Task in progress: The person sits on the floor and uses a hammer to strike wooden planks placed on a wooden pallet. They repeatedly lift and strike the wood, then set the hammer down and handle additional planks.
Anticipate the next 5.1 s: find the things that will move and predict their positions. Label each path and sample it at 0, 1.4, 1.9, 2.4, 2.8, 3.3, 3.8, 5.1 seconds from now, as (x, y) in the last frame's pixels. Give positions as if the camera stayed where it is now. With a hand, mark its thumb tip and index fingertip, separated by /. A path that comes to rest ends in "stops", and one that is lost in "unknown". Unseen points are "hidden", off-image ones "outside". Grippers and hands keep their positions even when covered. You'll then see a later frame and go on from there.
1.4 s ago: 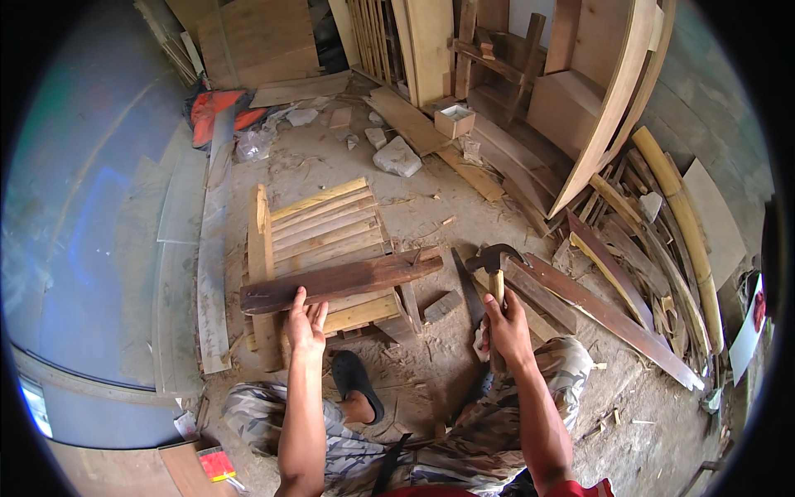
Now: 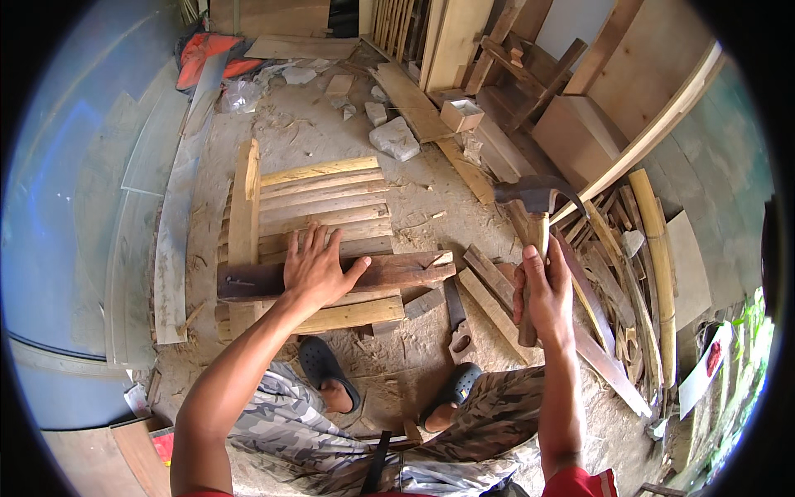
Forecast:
claw hammer with wooden handle: (537, 234) (491, 268) (539, 248) (546, 264) (510, 288) (496, 297) (465, 276) (474, 272)
dark reddish-brown plank with nails: (338, 275) (334, 277) (335, 276) (340, 275) (339, 276) (337, 278) (334, 276) (355, 271)
thick pale wooden beam: (244, 230) (244, 230) (244, 230) (244, 230) (244, 230) (244, 230) (244, 230) (237, 209)
left hand: (365, 261)/(334, 227) (370, 260)/(333, 217) (370, 257)/(332, 214) (374, 258)/(338, 214) (376, 254)/(341, 209) (364, 248)/(333, 210) (257, 330)/(215, 306) (217, 284)/(199, 263)
right hand: (520, 252)/(517, 251) (490, 282)/(493, 288) (526, 267)/(524, 269) (511, 283)/(514, 285) (509, 294)/(512, 292) (477, 306)/(485, 308) (440, 284)/(449, 273) (459, 268)/(455, 267)

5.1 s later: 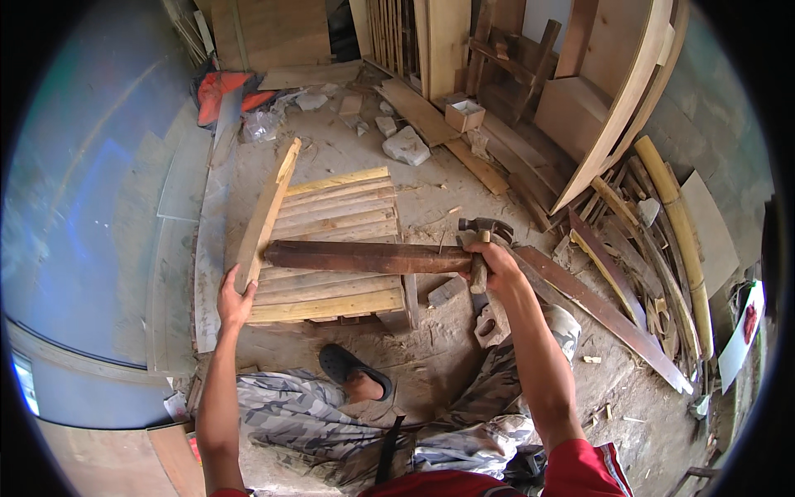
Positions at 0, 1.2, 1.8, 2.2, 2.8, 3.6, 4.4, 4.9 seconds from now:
claw hammer with wooden handle: (482, 248) (485, 244) (486, 248) (461, 245) (455, 239) (466, 277) (470, 249) (473, 253)
dark reddish-brown plank with nails: (373, 258) (366, 270) (369, 291) (350, 288) (348, 290) (344, 295) stops
left hand: (251, 281)/(235, 264) (266, 250)/(252, 248) (330, 313)/(323, 277) (316, 314)/(307, 281) (372, 264)/(355, 270) (370, 260)/(355, 252) (368, 258)/(346, 240) (365, 256)/(345, 239)
right hand: (466, 246)/(464, 247) (470, 254)/(470, 248) (472, 262)/(475, 250) (445, 256)/(450, 250) (437, 259)/(442, 246) (458, 297)/(477, 290) (465, 274)/(477, 258) (462, 281)/(477, 267)

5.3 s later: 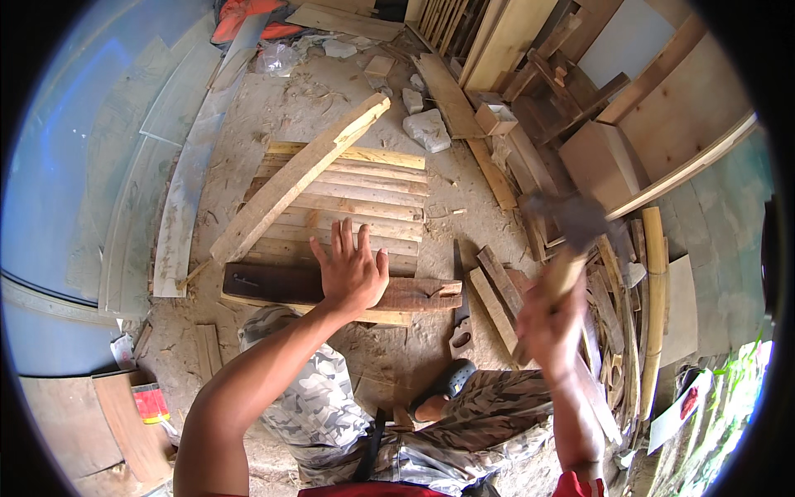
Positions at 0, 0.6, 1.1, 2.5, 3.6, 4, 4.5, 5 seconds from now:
claw hammer with wooden handle: (563, 268) (520, 283) (567, 262) (504, 269) (492, 321) (496, 317) (462, 347) (438, 363)
left hand: (380, 253)/(361, 227) (373, 253)/(353, 225) (374, 251)/(355, 224) (375, 250)/(352, 226) (378, 314)/(373, 273) (380, 299)/(370, 251) (389, 303)/(366, 273) (389, 296)/(362, 267)
right hand: (531, 286)/(543, 268) (509, 311)/(518, 294) (532, 288)/(541, 280) (496, 288)/(495, 286) (482, 328)/(486, 318) (487, 328)/(498, 310) (460, 360)/(484, 330) (435, 375)/(448, 347)

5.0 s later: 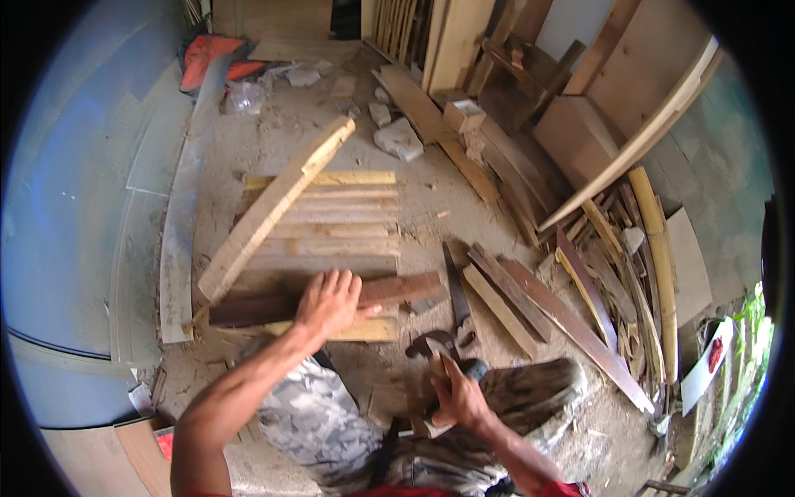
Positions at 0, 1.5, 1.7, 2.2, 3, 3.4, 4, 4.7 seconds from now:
claw hammer with wooden handle: (440, 368) (443, 351) (477, 345) (489, 354) (514, 260) (474, 288) (472, 303) (465, 315)
left hand: (378, 309)/(348, 286) (375, 304)/(345, 279) (373, 301)/(343, 276) (381, 282)/(364, 271) (369, 261)/(359, 269) stops
right hand: (439, 381)/(448, 350) (442, 358)/(454, 337) (464, 353)/(473, 337) (477, 363)/(491, 339) (497, 293)/(518, 237) (468, 311)/(486, 265) (470, 327)/(484, 283) (478, 320)/(494, 280)

